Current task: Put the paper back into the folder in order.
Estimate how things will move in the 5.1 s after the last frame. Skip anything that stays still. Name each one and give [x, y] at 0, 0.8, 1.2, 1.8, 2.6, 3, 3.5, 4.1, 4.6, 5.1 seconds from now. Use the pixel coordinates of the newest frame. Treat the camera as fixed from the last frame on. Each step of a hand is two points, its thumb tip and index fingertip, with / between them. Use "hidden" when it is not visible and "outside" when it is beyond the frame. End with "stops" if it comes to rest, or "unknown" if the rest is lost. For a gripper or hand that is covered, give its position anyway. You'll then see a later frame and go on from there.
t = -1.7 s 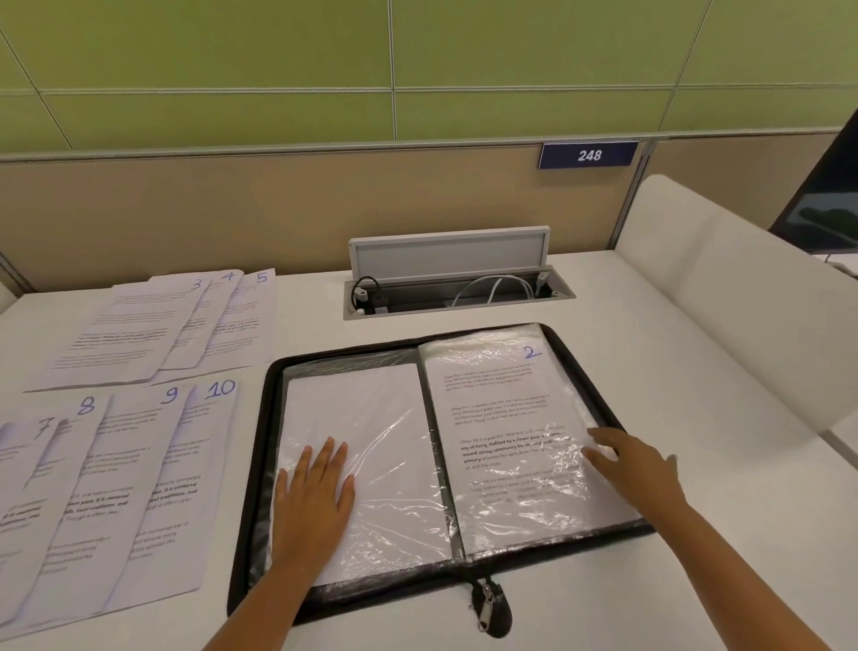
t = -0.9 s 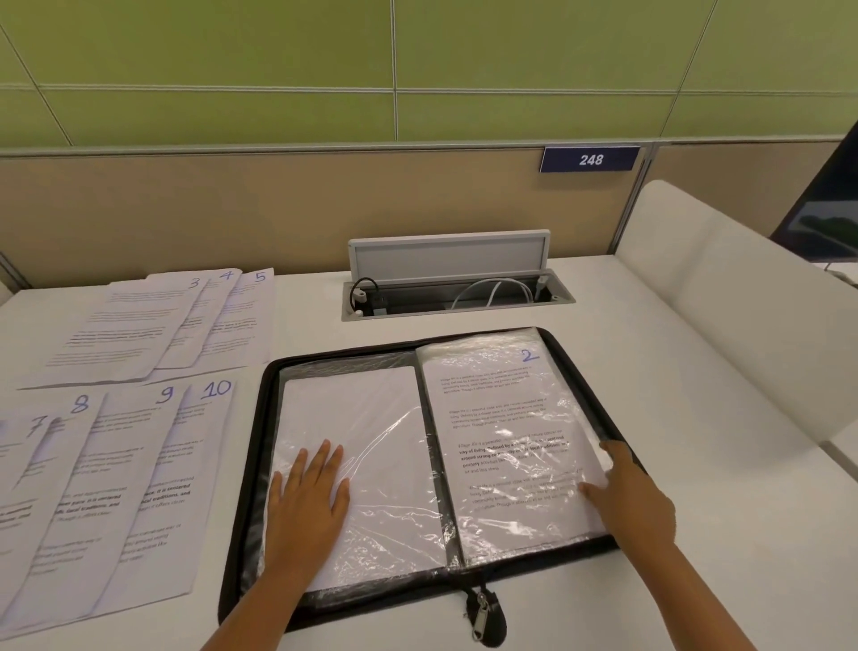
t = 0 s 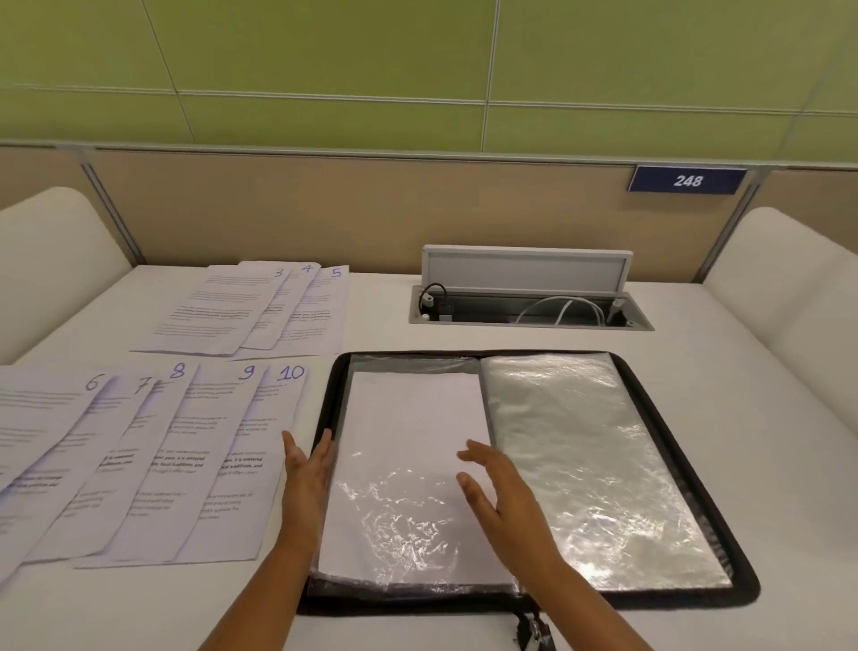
paper sheet numbered 3: [214, 309] [214, 309] [214, 309] [214, 309] [213, 303] [238, 293] [339, 314] [418, 420] [412, 417] [419, 412]
left hand: [287, 474]/[339, 433] [382, 476]/[374, 463] [378, 483]/[372, 465] [270, 384]/[253, 378] [238, 356]/[220, 344] [248, 325]/[232, 306] [373, 374]/[374, 343] [447, 560]/[466, 549] [428, 530]/[438, 522] [424, 534]/[439, 515]
right hand: [461, 475]/[453, 451] [461, 500]/[463, 475] [454, 500]/[460, 472] [403, 419]/[422, 397] [406, 424]/[422, 406] [402, 418]/[419, 403] [447, 398]/[432, 396] [485, 445]/[475, 430] [474, 444]/[472, 425] [473, 448]/[469, 426]

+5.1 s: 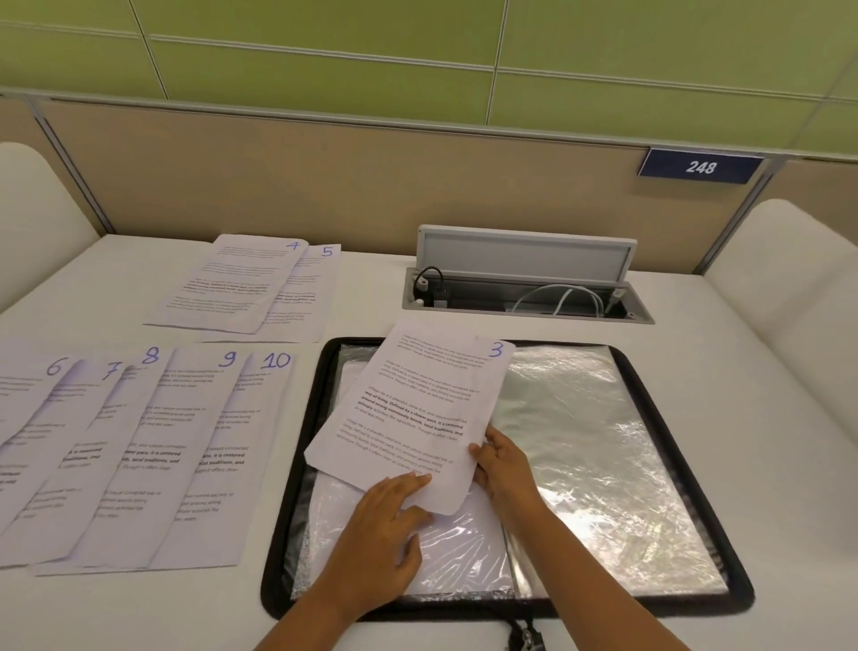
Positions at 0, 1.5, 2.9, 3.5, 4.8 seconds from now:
paper sheet numbered 3: [416, 409] [677, 312] [640, 259] [636, 262] [590, 274]
clear plastic sleeve: [597, 463] [553, 480] [549, 461] stops
left hand: [418, 537]/[434, 518] [499, 361]/[500, 338] [526, 343]/[519, 347] [554, 350]/[550, 354] [507, 358]/[507, 358]
right hand: [470, 446]/[467, 422] [696, 355]/[692, 335] [638, 301]/[648, 285] [631, 299]/[637, 286] [616, 299]/[610, 289]

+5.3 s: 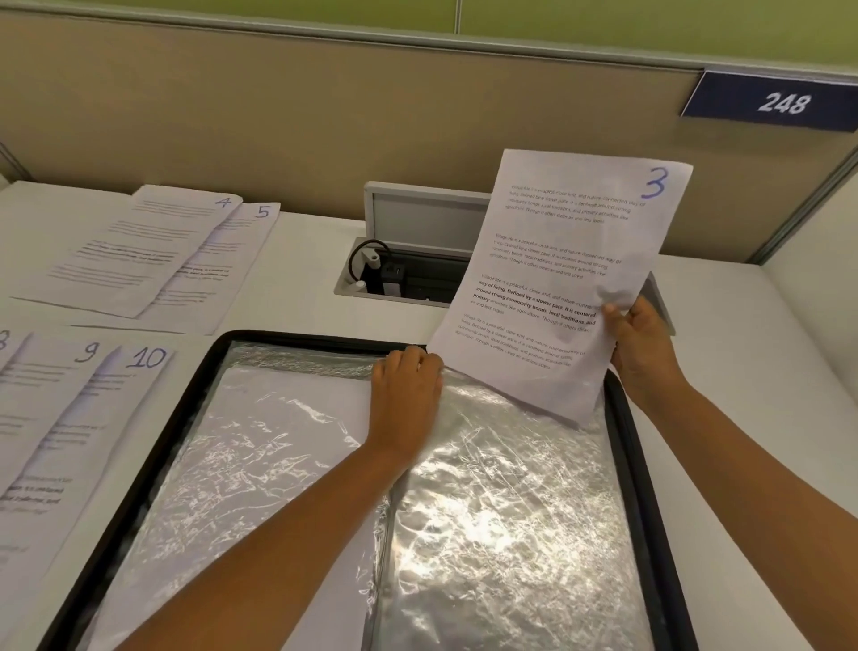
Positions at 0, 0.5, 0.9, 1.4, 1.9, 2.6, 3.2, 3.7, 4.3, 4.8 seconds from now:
paper sheet numbered 3: [556, 282] [556, 268] [532, 300] [517, 308] [510, 365] [507, 413] [496, 424] [487, 478] [492, 499] [505, 514]
left hand: [436, 377]/[436, 373] [429, 370]/[431, 370] [423, 369]/[424, 357] [404, 363]/[405, 337] [410, 359]/[411, 336] [426, 362]/[434, 357] [409, 357]/[410, 354] [407, 356]/[409, 354] [390, 348]/[394, 343] [342, 462]/[360, 440]
right hand: [608, 300]/[595, 287] [601, 296]/[591, 277] [574, 310]/[574, 318] [567, 305]/[567, 317] [565, 346]/[557, 342] [502, 306]/[524, 287] [461, 313]/[474, 296] [483, 340]/[462, 325] [469, 380]/[467, 352] [490, 363]/[496, 375]

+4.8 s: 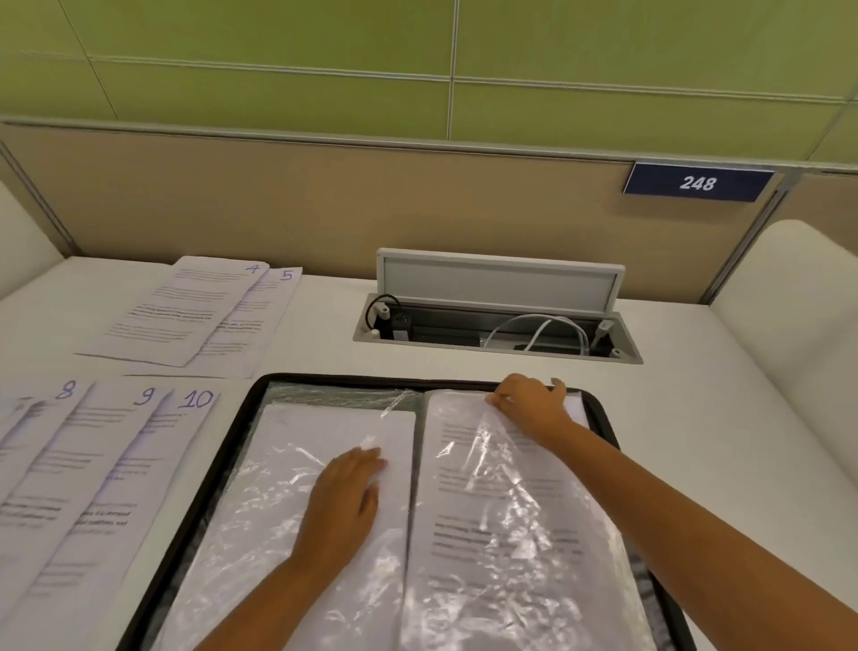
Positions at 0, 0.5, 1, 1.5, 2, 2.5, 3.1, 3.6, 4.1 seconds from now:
paper sheet numbered 3: [512, 523] [518, 527] [520, 530] [519, 545] [524, 560] stops
clear plastic sleeve: [519, 523] [520, 527] [521, 531] [522, 538] [530, 552] stops
left hand: [371, 477]/[383, 460] [365, 486]/[382, 470] [360, 487]/[382, 468] [360, 486]/[382, 468] [368, 483]/[380, 460] [367, 489]/[375, 469] [271, 491]/[265, 456] [269, 489]/[264, 460] [273, 496]/[270, 463]
right hand: [490, 390]/[496, 401] [482, 379]/[474, 387] [471, 390]/[469, 369] [452, 393]/[451, 390] [369, 444]/[356, 420] [512, 498]/[521, 448] [557, 504]/[572, 461] [518, 532]/[580, 480] [508, 608]/[594, 589]

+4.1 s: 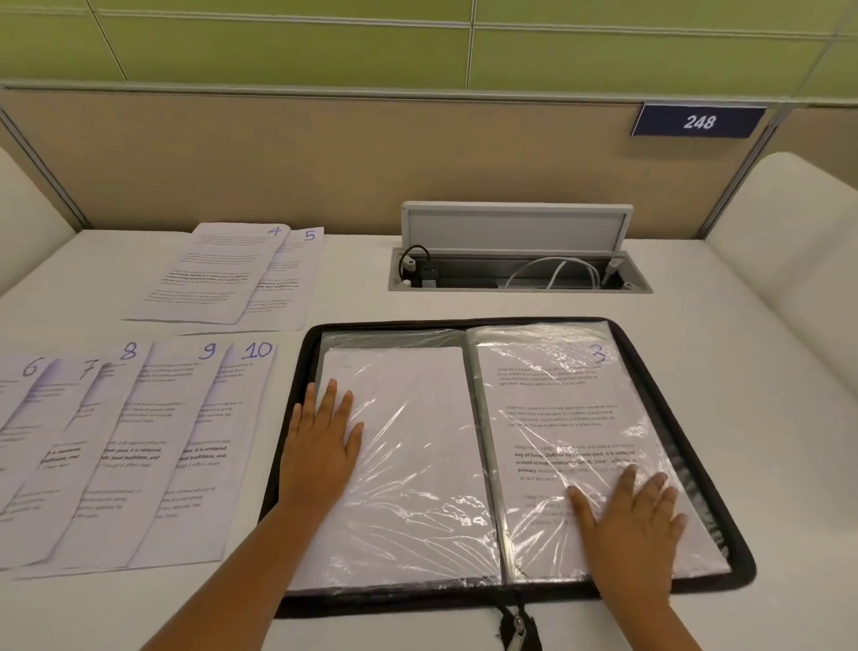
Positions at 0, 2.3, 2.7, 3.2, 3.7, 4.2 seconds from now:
paper sheet numbered 3: [579, 454] [426, 430] [387, 451] stops
clear plastic sleeve: [585, 447] [423, 424] [384, 451] [394, 449] stops
left hand: [357, 421]/[341, 398] [342, 409]/[333, 376] [318, 394]/[312, 372] [399, 443]/[393, 418] [368, 442]/[349, 420] [367, 443]/[355, 428]
right hand: [577, 481]/[641, 463] [433, 428]/[416, 409] [397, 465]/[405, 433] [414, 454]/[409, 439] stops

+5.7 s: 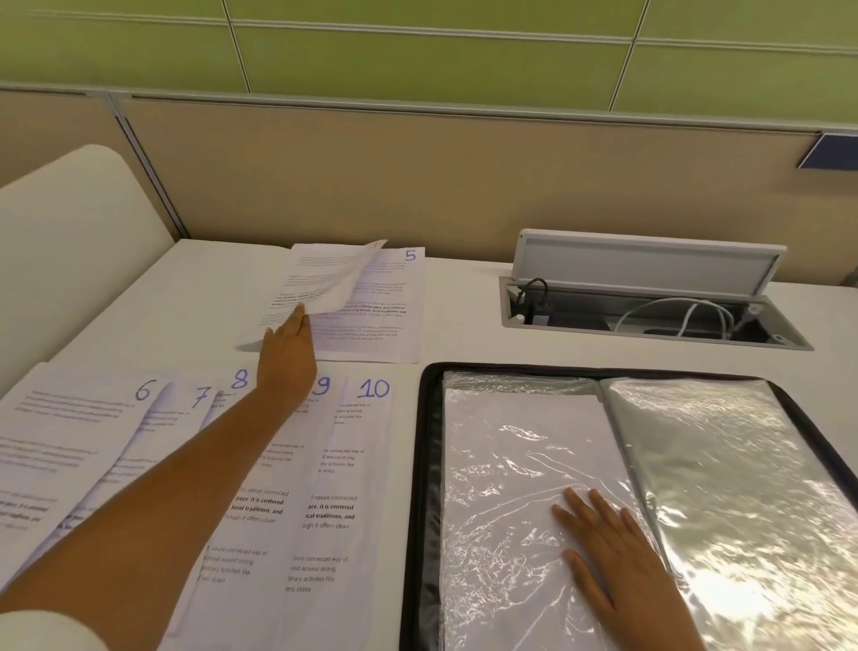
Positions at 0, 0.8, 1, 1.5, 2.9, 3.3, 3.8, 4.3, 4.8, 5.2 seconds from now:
paper sheet numbered 4: [315, 290] [597, 480] [663, 513] [772, 581] outside outside [805, 225] [770, 257] [736, 289] [716, 300]
left hand: [300, 345]/[301, 306] [590, 565]/[633, 499] [679, 645]/[703, 587] outside [636, 387]/[637, 388] [640, 375]/[641, 381] [729, 425]/[706, 403] [673, 394]/[668, 381] [615, 383]/[620, 386] [614, 381]/[619, 374]
right hand: [567, 546]/[552, 497] [717, 493]/[632, 490] [769, 501]/[698, 502] [806, 567]/[773, 542] outside [822, 303]/[832, 292] [775, 298]/[791, 276] [772, 319]/[772, 294] [762, 324]/[753, 299] [748, 332]/[733, 309]

